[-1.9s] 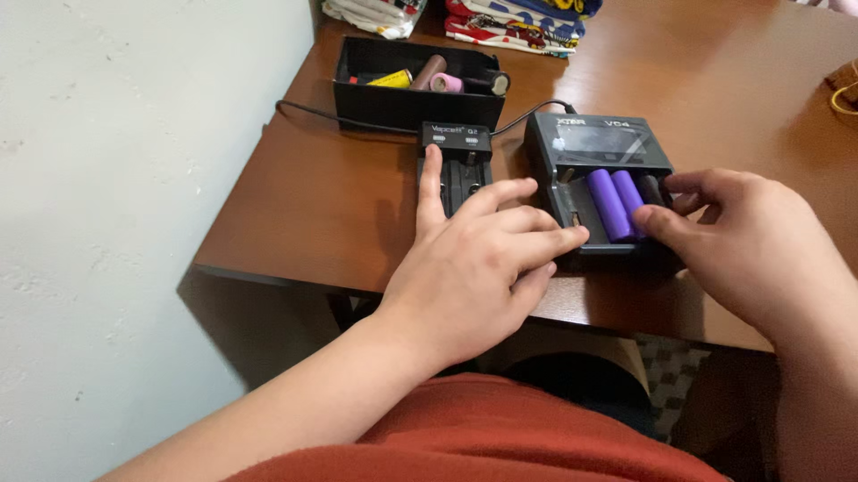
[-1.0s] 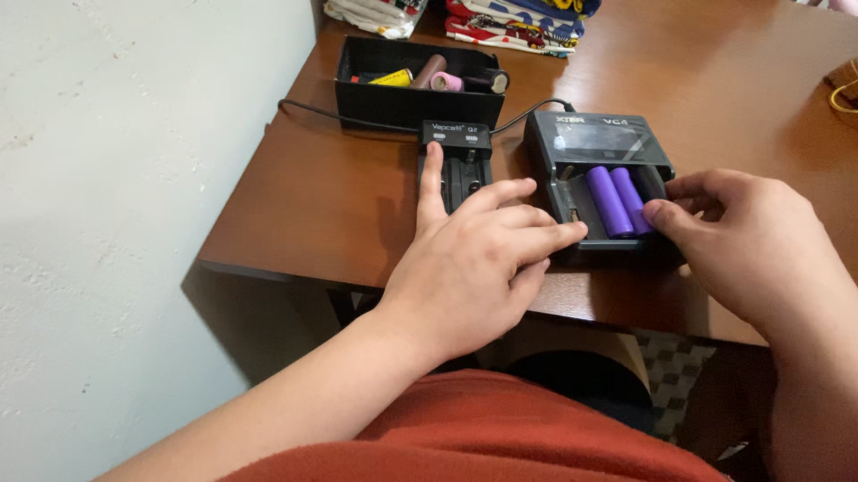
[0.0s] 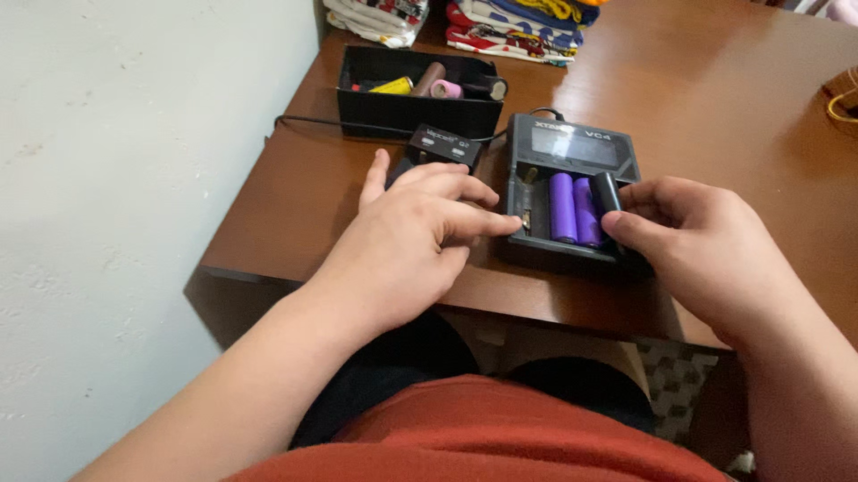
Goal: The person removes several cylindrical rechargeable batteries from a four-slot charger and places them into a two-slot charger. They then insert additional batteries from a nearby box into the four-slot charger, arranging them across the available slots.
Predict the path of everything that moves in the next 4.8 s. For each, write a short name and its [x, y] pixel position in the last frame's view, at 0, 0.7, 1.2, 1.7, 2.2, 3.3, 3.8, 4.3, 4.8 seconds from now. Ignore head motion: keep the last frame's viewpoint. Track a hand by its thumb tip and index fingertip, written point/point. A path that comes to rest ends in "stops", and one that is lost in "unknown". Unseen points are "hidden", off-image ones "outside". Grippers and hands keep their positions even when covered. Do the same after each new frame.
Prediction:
four-slot XTAR charger: [574, 187] [570, 202] [578, 196] [563, 192] [558, 192] [561, 211] stops
two-slot Vapcell charger: [440, 155] [433, 157] [414, 164] [398, 150] [380, 163] stops
black open box: [418, 92] [418, 92] [418, 92] [418, 92] [418, 92] [451, 51] [455, 81] [463, 79] [463, 79]
black cylindrical battery: [606, 197] [418, 61] [418, 45] [418, 45] [418, 45] hidden hidden hidden hidden
left hand: [452, 249]/[513, 233] [452, 262]/[519, 234] [456, 216]/[441, 122] [429, 197]/[407, 105] [436, 165]/[398, 86] [409, 72]/[407, 60] [413, 90]/[406, 77] [439, 104]/[423, 58] [533, 295]/[497, 173]
right hand: [610, 220]/[620, 211] [462, 79]/[456, 36] [586, 122]/[579, 105] [558, 135]/[561, 115] [554, 131]/[557, 112] [490, 97]/[493, 55] [499, 53]/[495, 7] [590, 145]/[604, 102] [601, 172]/[608, 133]

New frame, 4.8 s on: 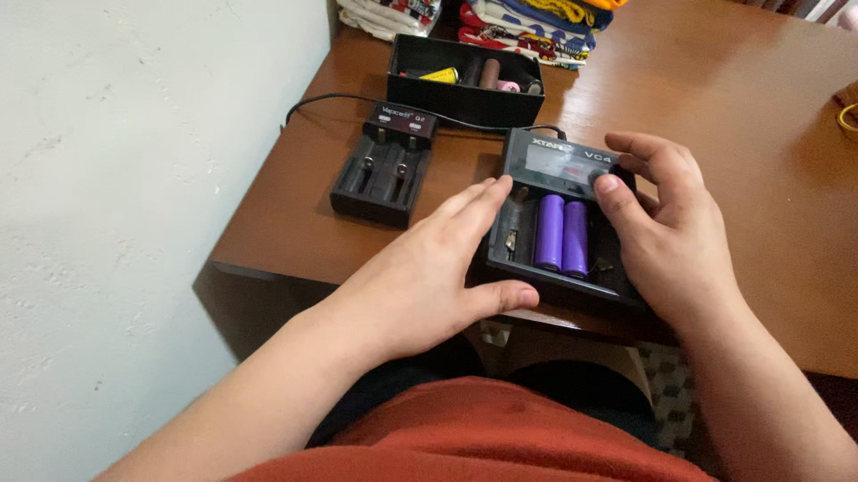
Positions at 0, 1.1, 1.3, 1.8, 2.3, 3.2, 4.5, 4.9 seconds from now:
four-slot XTAR charger: [566, 217] [544, 223] [533, 221] [534, 217] [535, 219] [537, 213] [548, 210] [545, 210]
left hand: [533, 300]/[499, 177] [531, 295]/[496, 186] [540, 313]/[488, 169] [537, 307]/[475, 160] [539, 308]/[472, 163] [541, 303]/[468, 166] [549, 299]/[474, 150] [545, 301]/[468, 155]
right hand: [604, 179]/[611, 140] [570, 253]/[559, 228] [559, 249]/[533, 210] [556, 234]/[543, 216] [567, 245]/[546, 222] [559, 241]/[535, 223] [575, 242]/[532, 222] [565, 248]/[547, 229]

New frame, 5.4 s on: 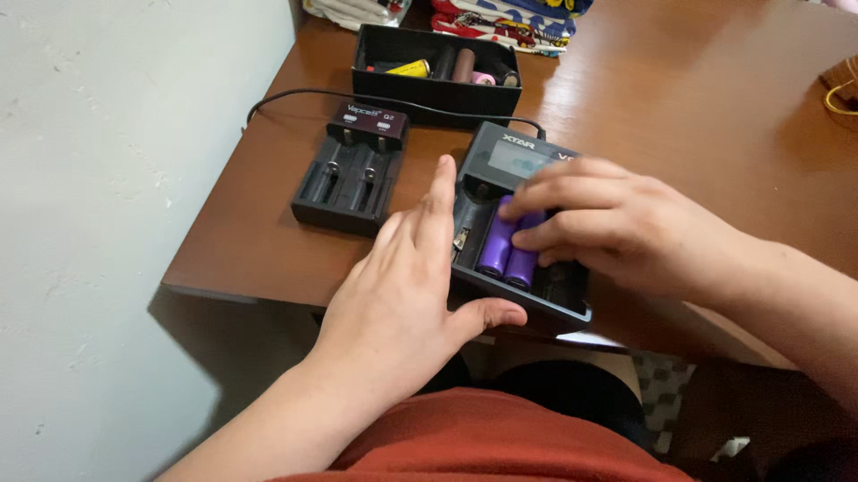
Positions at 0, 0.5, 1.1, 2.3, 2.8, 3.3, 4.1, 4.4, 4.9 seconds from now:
purple cylindrical battery: [499, 237] [499, 237] [499, 237] [499, 240] [500, 237] [500, 241] [499, 205] [500, 127] [443, 51]
left hand: [526, 324]/[434, 158] [522, 330]/[429, 156] [524, 324]/[427, 158] [525, 320]/[428, 161] [522, 319]/[429, 163] [521, 325]/[431, 170] [520, 316]/[426, 163] [520, 315]/[429, 158] [526, 317]/[450, 153]
right hand: [551, 265]/[523, 246] [549, 250]/[523, 250] [541, 210]/[518, 192] [526, 230]/[486, 225] [539, 224]/[490, 214] [533, 230]/[495, 213] [533, 200]/[510, 172] [529, 138]/[523, 110] [455, 58]/[462, 25]

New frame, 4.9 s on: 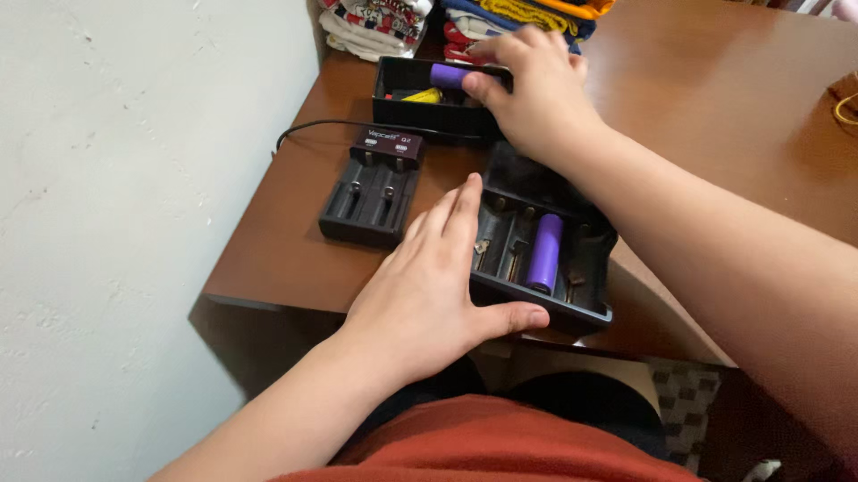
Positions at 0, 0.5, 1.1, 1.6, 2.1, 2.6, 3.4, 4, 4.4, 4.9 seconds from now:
two-slot Vapcell charger: [373, 185] [373, 185] [373, 185] [373, 185] [373, 185] [373, 185] [373, 185] [372, 181] [377, 186] [399, 180]
purple cylindrical battery: [460, 78] [461, 67] [461, 67] [461, 67] [461, 67] [461, 67] [461, 67] [455, 134] [425, 154] [448, 140]
purple cylindrical battery: [544, 252] [542, 256] [487, 317] [542, 90] [413, 86] stops
left hand: [544, 322]/[468, 169] [538, 318]/[464, 182] [515, 298]/[477, 171] [505, 292]/[466, 182] [483, 234]/[465, 149] [397, 90]/[371, 95] [399, 82]/[392, 54] [393, 202]/[309, 125] [408, 245]/[307, 154] [464, 225]/[354, 138]
right hand: [471, 84]/[478, 54] [570, 263]/[532, 242] [547, 294]/[501, 275] [576, 95]/[575, 73] [496, 23]/[495, 22] [516, 89]/[515, 103] [464, 162]/[459, 123] [444, 180]/[450, 116] [421, 203]/[418, 130] [455, 139]/[453, 112]

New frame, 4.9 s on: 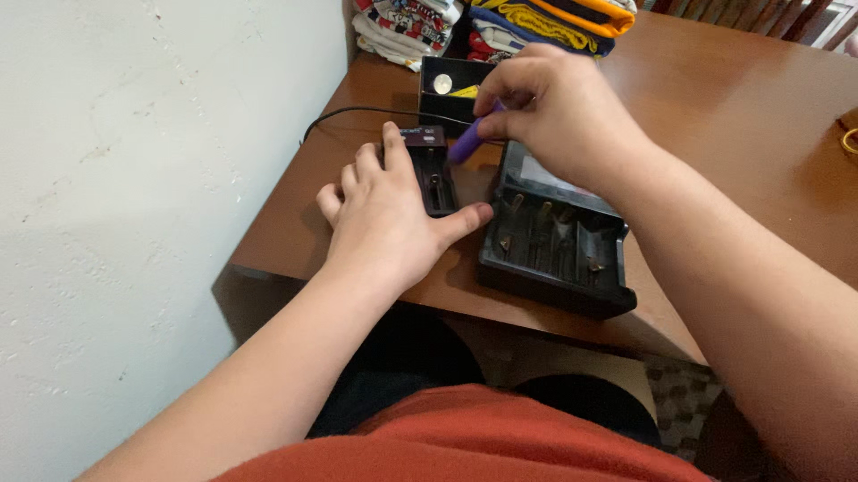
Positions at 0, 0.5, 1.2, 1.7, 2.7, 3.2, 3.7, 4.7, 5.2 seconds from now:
two-slot Vapcell charger: [425, 171] [414, 182] [405, 188] [396, 190] [427, 177] [427, 177] [427, 177] [427, 177] [426, 188]
purple cylindrical battery: [473, 137] [449, 160] [415, 174] [396, 184] [417, 184] stops
pink cylindrical battery: [522, 98] [522, 98] [522, 98] [522, 98] [522, 98] [522, 98] [532, 91] [541, 46] [438, 148]
left hand: [485, 219]/[383, 129] [408, 236]/[333, 133] [402, 236]/[361, 163] [396, 234]/[358, 169] [408, 101]/[388, 75] [470, 71]/[453, 41] [462, 118]/[436, 37] [436, 106]/[420, 25] [411, 231]/[368, 160]
right hand: [482, 135]/[482, 108] [470, 170]/[456, 140] [441, 177]/[417, 158] [425, 183]/[403, 169] [540, 62]/[532, 50] [544, 89]/[534, 78] [535, 99]/[534, 81] [542, 42]/[546, 33] [462, 149]/[442, 127]

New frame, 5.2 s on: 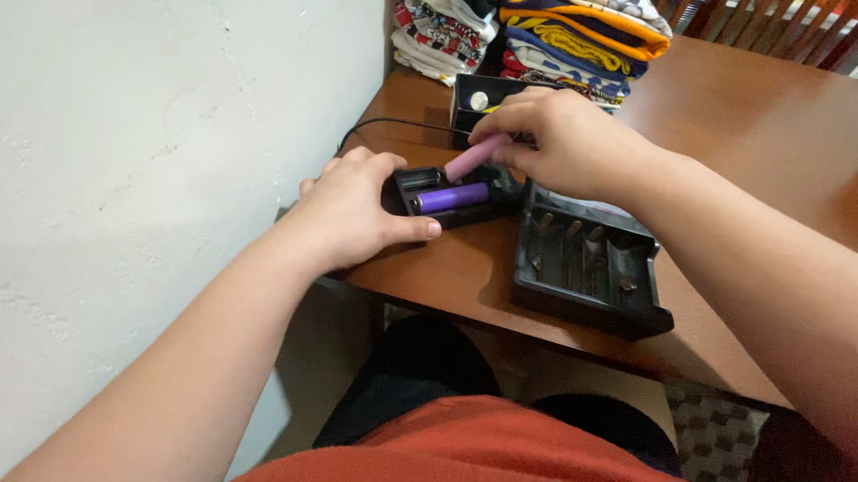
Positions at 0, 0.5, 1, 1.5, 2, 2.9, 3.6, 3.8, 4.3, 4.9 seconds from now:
four-slot XTAR charger: [590, 254] [590, 254] [590, 254] [590, 254] [590, 254] [590, 254] [599, 232] stops
pink cylindrical battery: [477, 157] [463, 165] [443, 170] [426, 176] [447, 187] [447, 187] [447, 187] [447, 187] [447, 187] hidden
left hand: [439, 237]/[398, 165] [429, 245]/[407, 169] [425, 245]/[407, 175] [423, 240]/[404, 169] [426, 247]/[403, 165] [485, 248]/[426, 133] [456, 261]/[470, 121] [465, 248]/[466, 113] [457, 83]/[440, 47] [568, 236]/[530, 119]
right hand: [495, 158]/[476, 135] [466, 169]/[462, 158] [450, 172]/[438, 164] [426, 179]/[427, 166] [466, 171]/[447, 144] [596, 191]/[606, 121] [617, 224]/[616, 148] [623, 211]/[618, 145] [681, 63]/[675, 46] [540, 106]/[554, 90]

